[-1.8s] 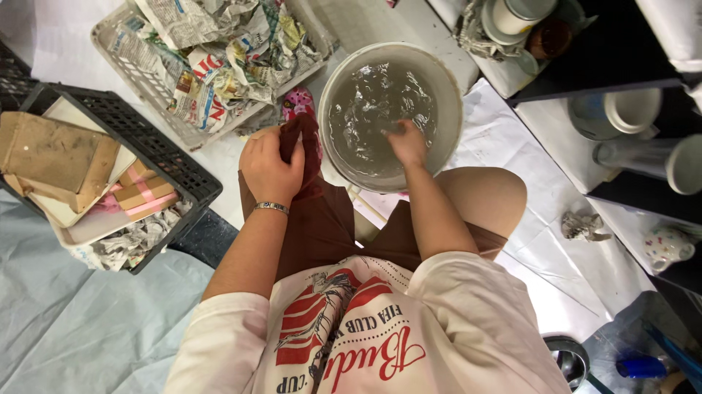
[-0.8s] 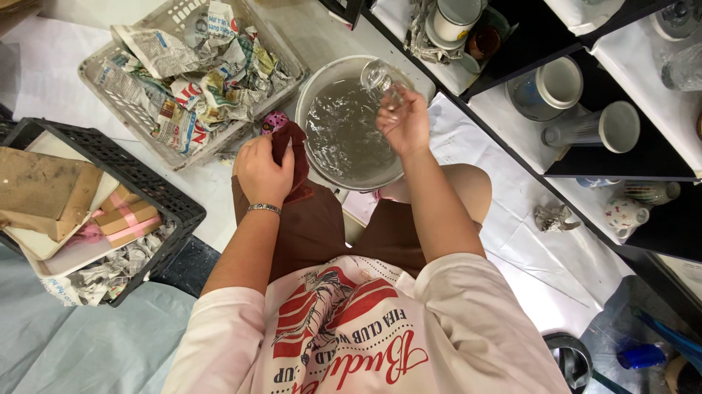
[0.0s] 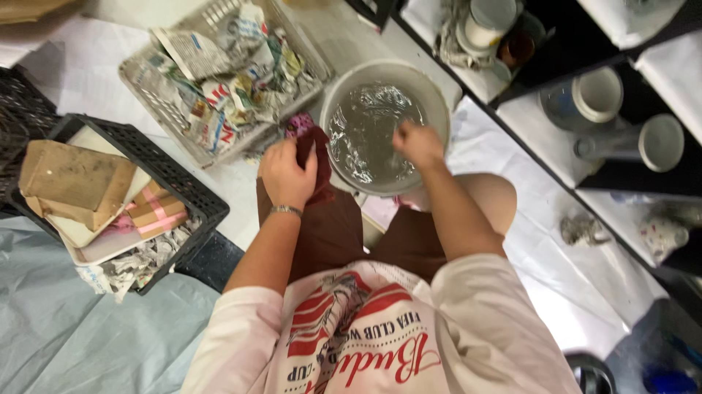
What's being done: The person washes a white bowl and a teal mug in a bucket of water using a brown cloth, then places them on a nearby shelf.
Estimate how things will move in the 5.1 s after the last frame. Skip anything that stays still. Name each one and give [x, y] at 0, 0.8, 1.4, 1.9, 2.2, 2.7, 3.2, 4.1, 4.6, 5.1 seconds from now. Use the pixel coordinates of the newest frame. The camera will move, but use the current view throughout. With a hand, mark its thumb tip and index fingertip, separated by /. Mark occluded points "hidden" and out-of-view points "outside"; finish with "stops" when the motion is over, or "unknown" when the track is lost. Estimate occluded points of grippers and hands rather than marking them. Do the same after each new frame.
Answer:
small clear glass vase: [401, 131] [401, 121] [409, 143] [438, 144] hidden hidden hidden hidden hidden hidden
reddish-brown cloth: [315, 156] [317, 157] [315, 162] [328, 154] [395, 140] [399, 156] [386, 155] [400, 165] [394, 181] [391, 165]
left hand: [312, 148]/[296, 141] [315, 150]/[299, 144] [311, 150]/[297, 143] [335, 136]/[311, 148] [373, 156]/[379, 140] [406, 182]/[400, 156] [383, 167]/[362, 172] [361, 164]/[342, 137] [396, 190]/[386, 186] [352, 154]/[353, 181]
right hand: [395, 127]/[401, 128] [395, 122]/[400, 120] [404, 143]/[414, 141] [427, 141]/[439, 135] [424, 140]/[429, 122] [410, 167]/[410, 153] [428, 154]/[440, 121] [438, 150]/[439, 156] [410, 164]/[410, 159] [416, 176]/[419, 137]

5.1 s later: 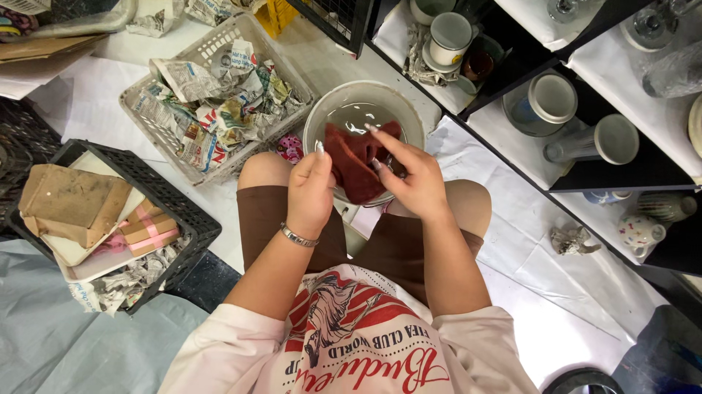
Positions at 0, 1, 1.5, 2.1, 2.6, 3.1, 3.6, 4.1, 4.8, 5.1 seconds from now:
reddish-brown cloth: [358, 159] [384, 180] [345, 204] [327, 196] [340, 192] [359, 180] [362, 189] [380, 181] [379, 185] [373, 191]
left hand: [322, 150]/[324, 176] [392, 211]/[383, 160] [349, 212]/[344, 163] [331, 194]/[310, 166] [344, 188]/[320, 156] [358, 184]/[343, 161] [349, 205]/[343, 191] [357, 226]/[361, 198] [362, 210]/[345, 211] [362, 203]/[358, 196]
right hand: [380, 168]/[378, 131] [381, 174]/[387, 155] [374, 195]/[362, 157] [342, 212]/[342, 205] [345, 229]/[342, 200] [385, 177]/[368, 160] [381, 175]/[375, 169] [402, 164]/[402, 154] [395, 168]/[397, 158] [394, 175]/[379, 172]

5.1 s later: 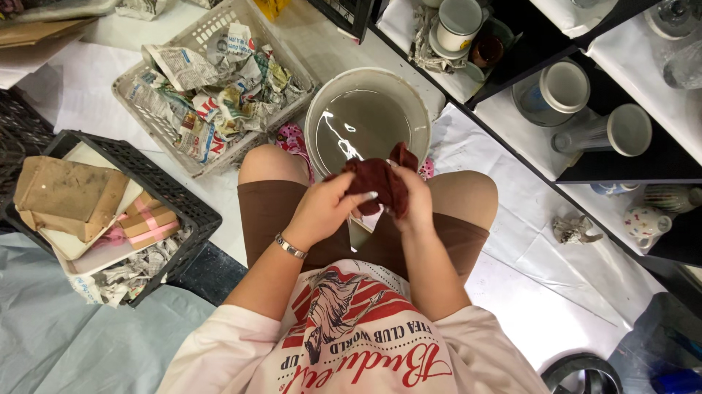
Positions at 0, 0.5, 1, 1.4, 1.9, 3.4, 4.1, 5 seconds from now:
small clear glass vase: hidden hidden [406, 170] [374, 201] [317, 178] hidden outside outside
reddish-brown cloth: [378, 184] [370, 187] [403, 190] [377, 177] [356, 183] [356, 187] [307, 166] [305, 161]
left hand: [368, 197]/[364, 189] [348, 179]/[352, 173] [373, 209]/[355, 205] [390, 234]/[365, 165] [340, 183]/[328, 165] [371, 209]/[362, 186] [316, 172]/[302, 159] [311, 167]/[300, 152]
right hand: [400, 167]/[385, 164] [385, 189]/[392, 182] [449, 178]/[449, 169] [408, 174]/[395, 163] [392, 182]/[394, 166] [356, 201]/[362, 171] outside outside

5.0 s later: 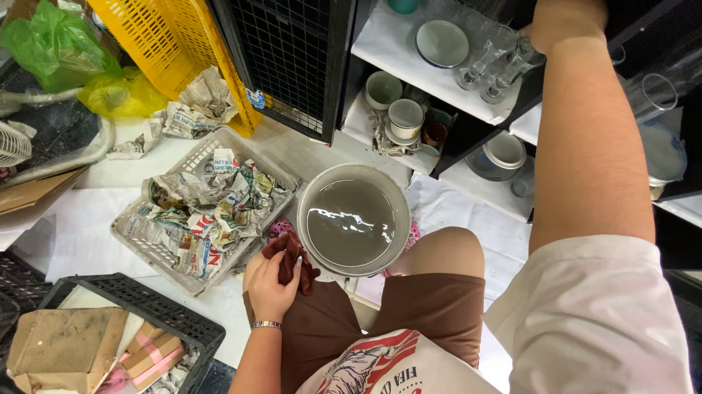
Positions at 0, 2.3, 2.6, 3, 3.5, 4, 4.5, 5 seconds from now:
small clear glass vase: [531, 50] [514, 37] [514, 37] [514, 37] hidden hidden hidden hidden
teal mug: [403, 4] hidden hidden [401, 14] [363, 180] [336, 222] [342, 229] [343, 256]

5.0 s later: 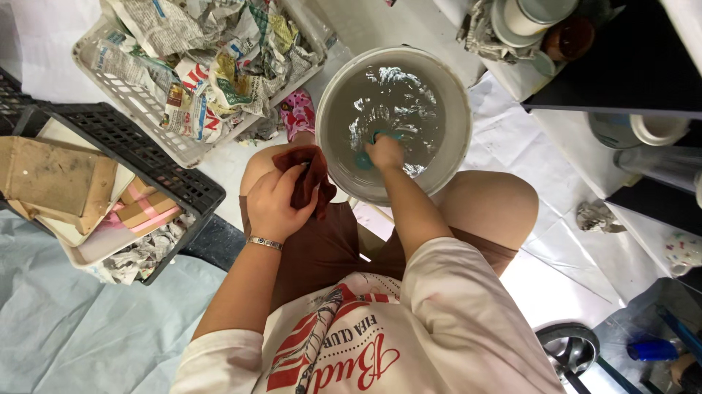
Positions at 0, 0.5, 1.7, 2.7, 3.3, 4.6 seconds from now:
teal mug: [371, 151] [368, 161] [373, 142] [369, 170] [372, 153] [397, 116]
right hand: [364, 144]/[376, 144] [362, 157]/[374, 153] [370, 158]/[372, 148] [360, 167]/[381, 181] [376, 153]/[383, 170] [404, 137]/[399, 149]

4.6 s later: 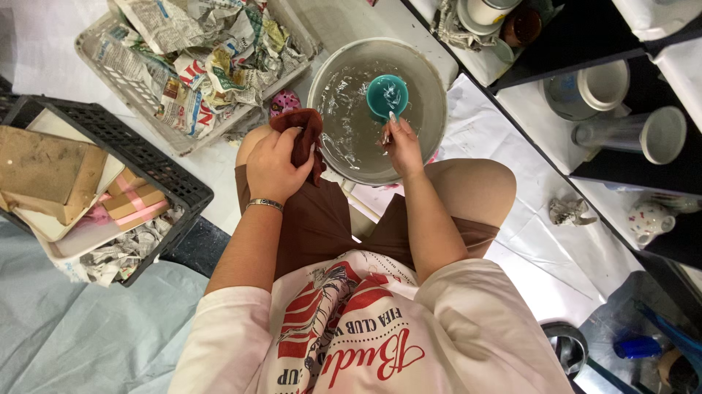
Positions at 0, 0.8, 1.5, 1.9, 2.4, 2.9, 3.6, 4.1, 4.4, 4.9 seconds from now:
teal mug: [387, 97] [377, 125] [398, 105] [370, 130] [363, 142] [353, 131] [353, 136] [358, 148] [366, 154] [355, 144]
right hand: [394, 117]/[390, 129] [377, 142]/[380, 151] [383, 139]/[389, 134] [359, 142]/[369, 143] [359, 147]/[374, 150] [376, 121]/[373, 131] [365, 129]/[367, 141] [361, 157]/[369, 155] [360, 156]/[370, 167] [353, 141]/[356, 155]

